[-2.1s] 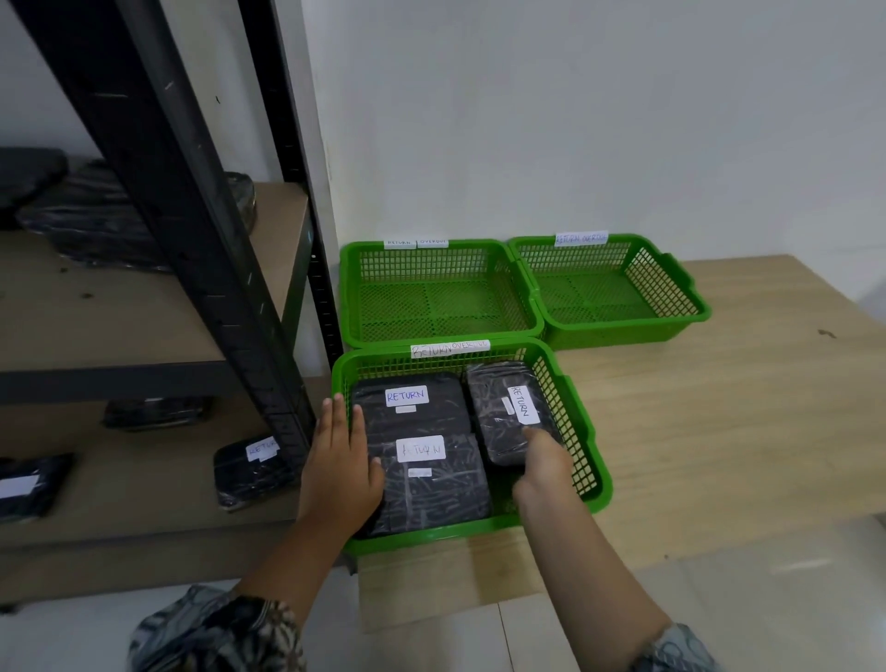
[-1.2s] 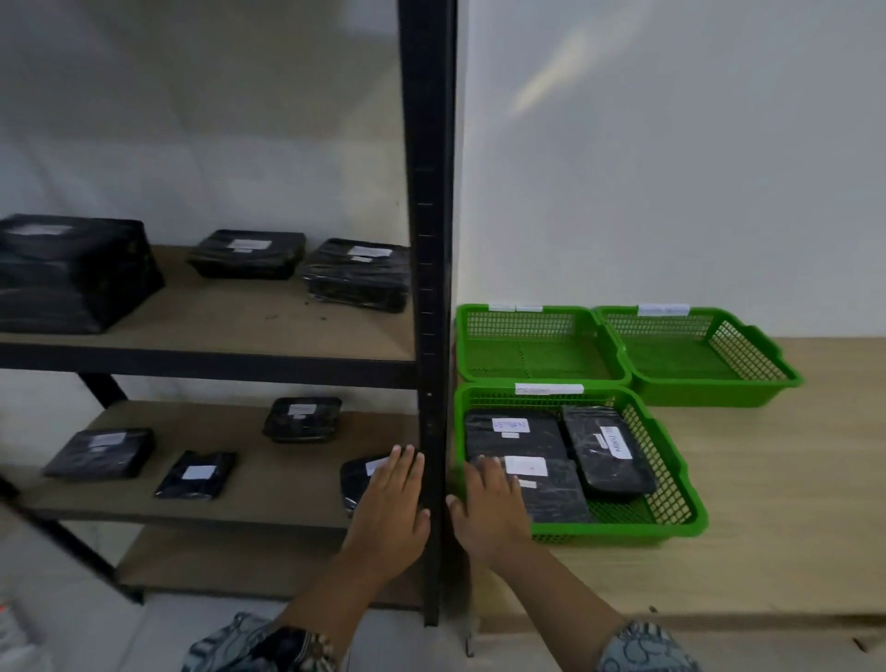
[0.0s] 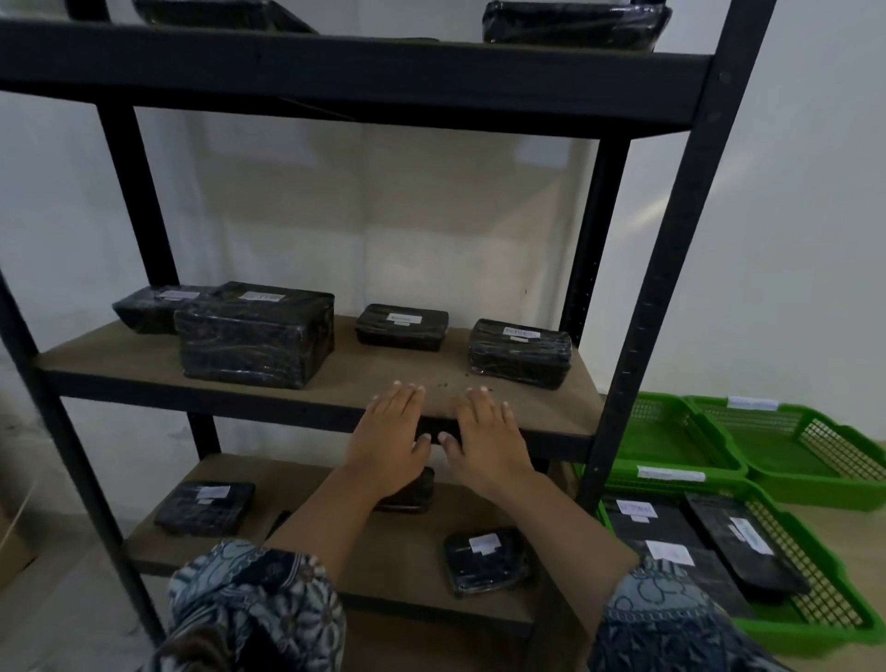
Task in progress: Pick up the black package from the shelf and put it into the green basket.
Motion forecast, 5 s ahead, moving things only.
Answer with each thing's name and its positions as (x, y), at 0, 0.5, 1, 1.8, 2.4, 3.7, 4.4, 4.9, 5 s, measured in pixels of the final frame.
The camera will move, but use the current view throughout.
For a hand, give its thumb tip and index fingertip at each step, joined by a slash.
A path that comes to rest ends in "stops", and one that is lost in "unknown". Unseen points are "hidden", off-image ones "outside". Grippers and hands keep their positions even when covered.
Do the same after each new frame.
black wrapped package with RETURN label: (519, 352) (519, 352) (514, 352) (500, 355) (497, 366) (716, 578) (748, 472) (666, 430) (652, 429)
left hand: (429, 427)/(422, 376) (440, 387)/(433, 356) (434, 388)/(431, 365) (434, 388)/(427, 374) (436, 392)/(428, 373) (598, 576)/(600, 523) (676, 501)/(667, 467) (611, 457)/(590, 433) (600, 458)/(577, 434)
right hand: (441, 430)/(455, 396) (529, 344)/(544, 330) (538, 349)/(561, 344) (521, 368)/(553, 344) (527, 381)/(538, 367) (779, 620)/(780, 617) (796, 484)/(796, 486) (697, 426)/(704, 432) (684, 424)/(692, 428)

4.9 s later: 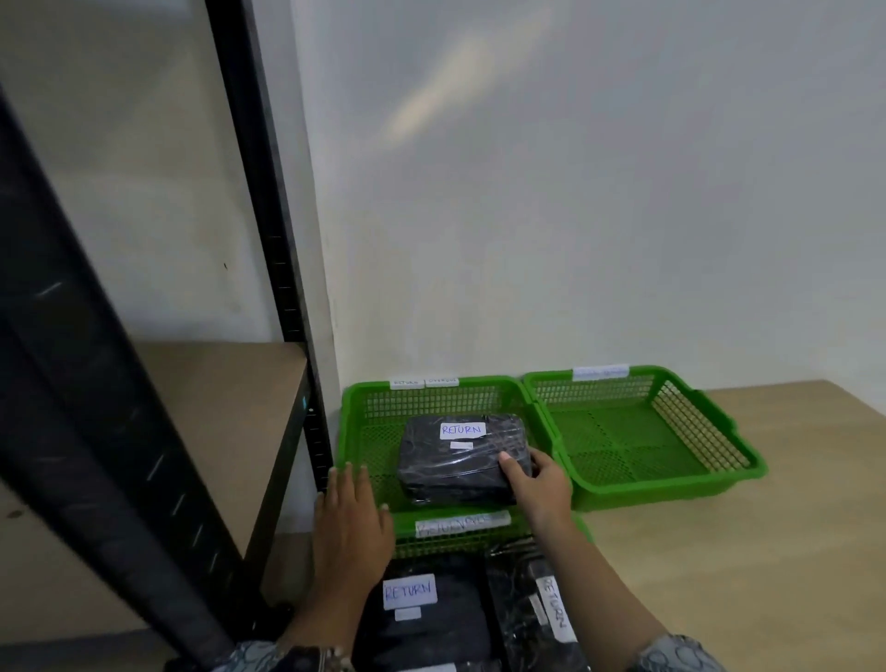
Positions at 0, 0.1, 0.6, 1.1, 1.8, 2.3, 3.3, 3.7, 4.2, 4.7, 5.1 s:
black wrapped package with RETURN label: (464, 456) (452, 451) (416, 444) (402, 427) (401, 451) stops
left hand: (381, 513)/(359, 475) (371, 513)/(344, 477) (369, 504)/(335, 479) (370, 499)/(335, 473) (383, 504)/(353, 460) outside/(374, 593) outside outside outside outside outside
right hand: (499, 451)/(517, 449) (488, 444)/(508, 440) (419, 470)/(467, 420) (404, 447)/(438, 409) (415, 488)/(434, 435) (379, 663)/(422, 561) outside outside outside outside outside/(55, 332)

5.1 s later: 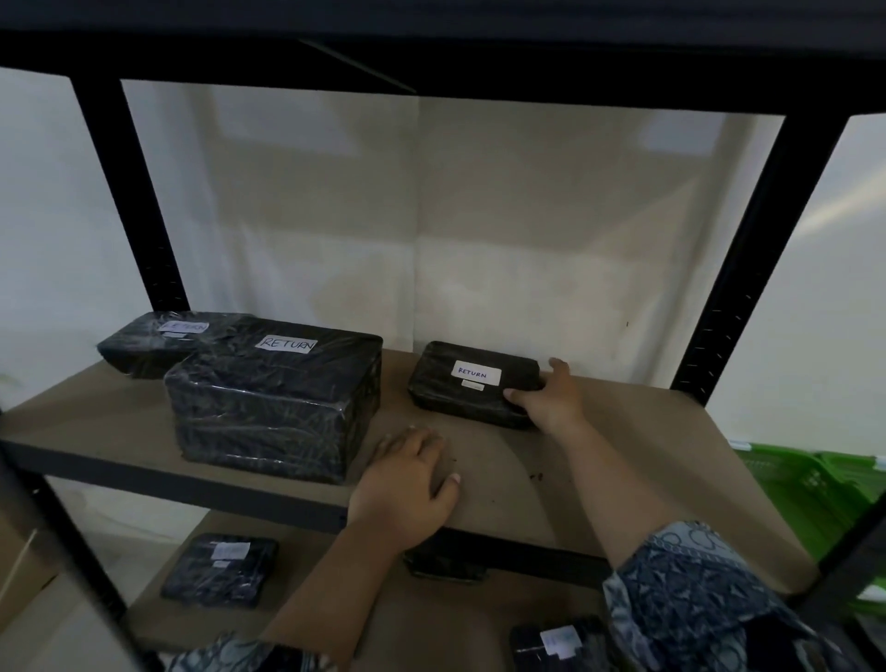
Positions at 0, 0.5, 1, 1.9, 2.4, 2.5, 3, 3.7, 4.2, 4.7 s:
flat black package with RETURN label: (475, 384) (494, 388) (521, 404) (633, 558) outside outside outside outside (833, 541) (756, 528)
left hand: (455, 472)/(445, 425) (457, 472)/(444, 426) (457, 467)/(445, 425) (494, 579)/(485, 516) outside/(585, 650) outside outside (853, 657)/(815, 592) (748, 560)/(703, 522) (715, 550)/(674, 519)
right hand: (503, 392)/(548, 361) (527, 411)/(555, 362) (558, 428)/(588, 372) (708, 604)/(744, 534) outside outside outside outside outside (799, 526)/(786, 516)

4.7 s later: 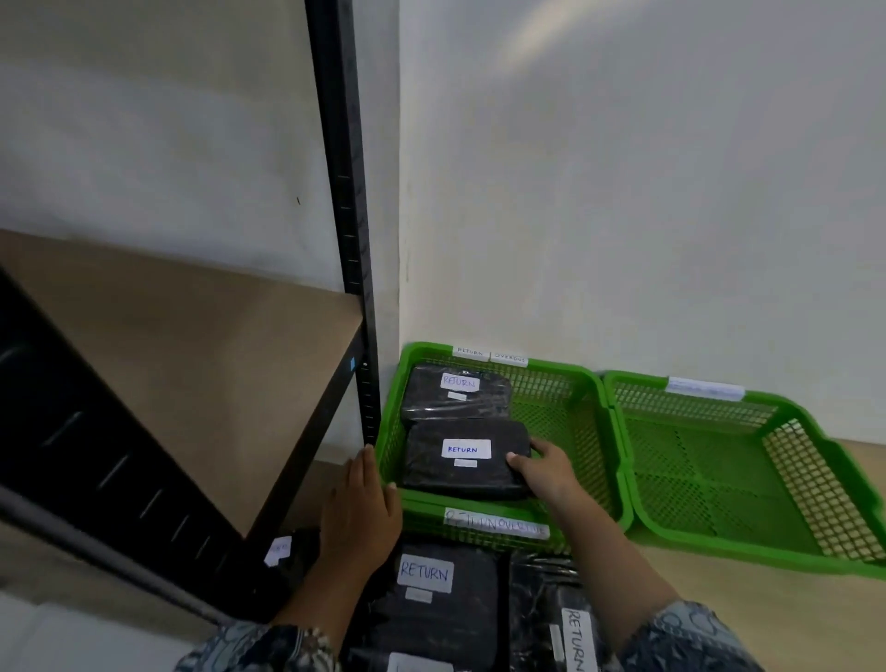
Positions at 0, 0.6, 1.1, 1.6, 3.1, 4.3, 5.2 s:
left hand: (389, 481)/(367, 445) (389, 479)/(365, 441) (394, 477)/(366, 434) (433, 563)/(425, 490) outside outside outside
right hand: (508, 457)/(515, 443) (488, 466)/(505, 455) (489, 474)/(514, 449) (473, 568)/(497, 521) outside outside outside

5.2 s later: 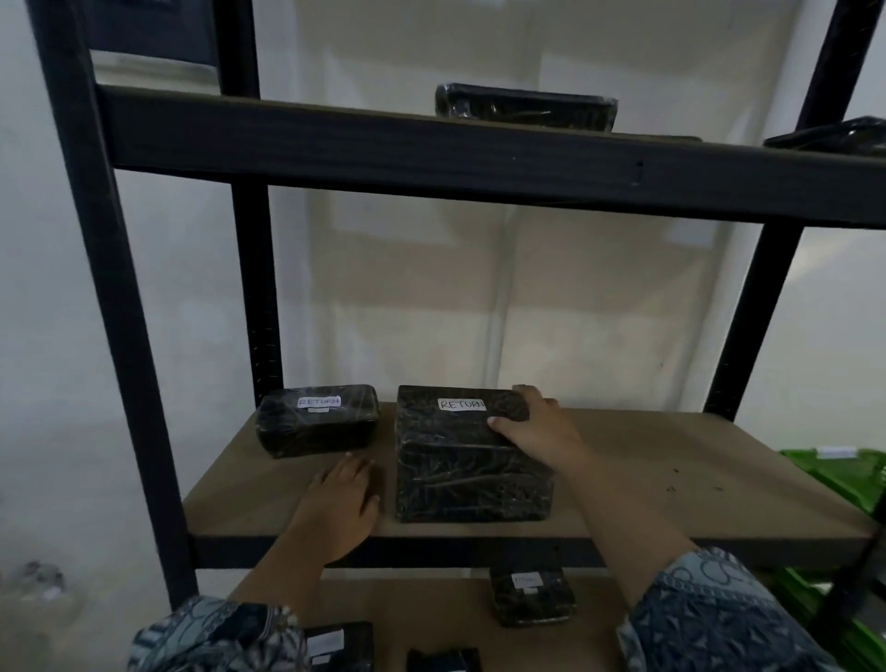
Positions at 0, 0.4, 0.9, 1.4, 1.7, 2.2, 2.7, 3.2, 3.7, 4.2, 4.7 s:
large black wrapped box: (472, 452) (472, 449) (487, 422) (492, 420) (500, 409) (510, 413) stops
small black wrapped package with RETURN label: (317, 418) (317, 418) (317, 418) (317, 418) (317, 418) (317, 418) (317, 418) (315, 417) (334, 415) (345, 425) (356, 441)
left hand: (381, 493)/(375, 457) (383, 486)/(379, 457) (382, 487)/(378, 457) (380, 489)/(378, 457) (383, 486)/(378, 452) (381, 488)/(378, 451) (372, 484)/(369, 451) (284, 487)/(290, 463) (278, 492)/(289, 470) (277, 491)/(290, 469) (286, 490)/(293, 470)
right hand: (486, 418)/(512, 387) (493, 423)/(508, 434) (509, 450)/(536, 426) (516, 447)/(542, 423) (523, 399)/(542, 400) (522, 391)/(539, 408) (424, 377)/(447, 353) (343, 391)/(381, 384) (351, 434)/(386, 422) (364, 448)/(407, 428) (381, 445)/(422, 417)

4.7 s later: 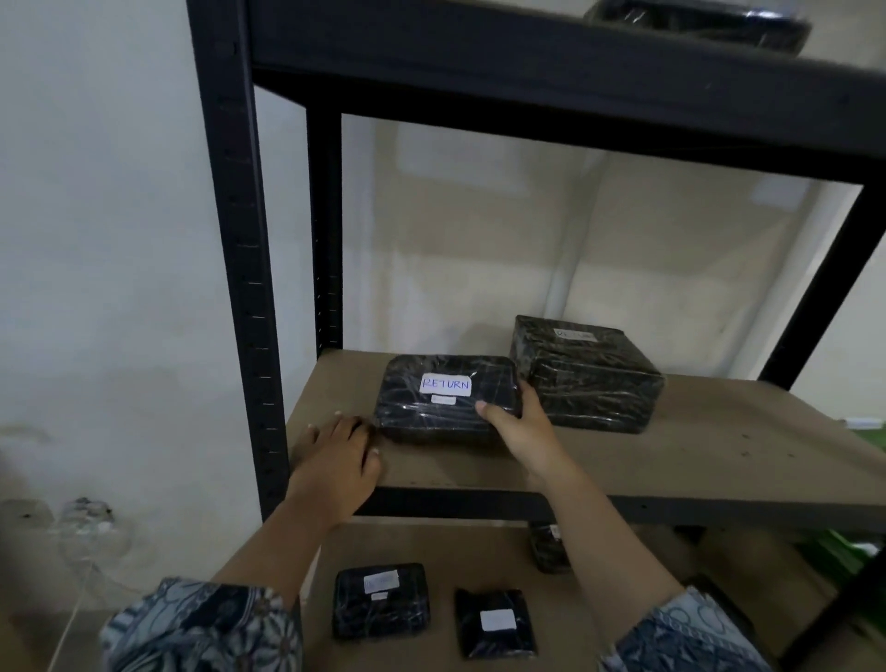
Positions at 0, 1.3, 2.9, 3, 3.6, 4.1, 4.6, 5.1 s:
small black wrapped package with RETURN label: (447, 396) outside (874, 465) (864, 459) (831, 454) (836, 458) stops
left hand: (375, 442)/(375, 423) outside (826, 510)/(792, 484) (812, 504)/(778, 479) (824, 489)/(762, 477) (831, 489)/(766, 474) (881, 502)/(842, 468) outside
right hand: (476, 401)/(508, 375) outside outside outside (851, 457)/(858, 489) (840, 462)/(837, 475) outside/(880, 471) outside

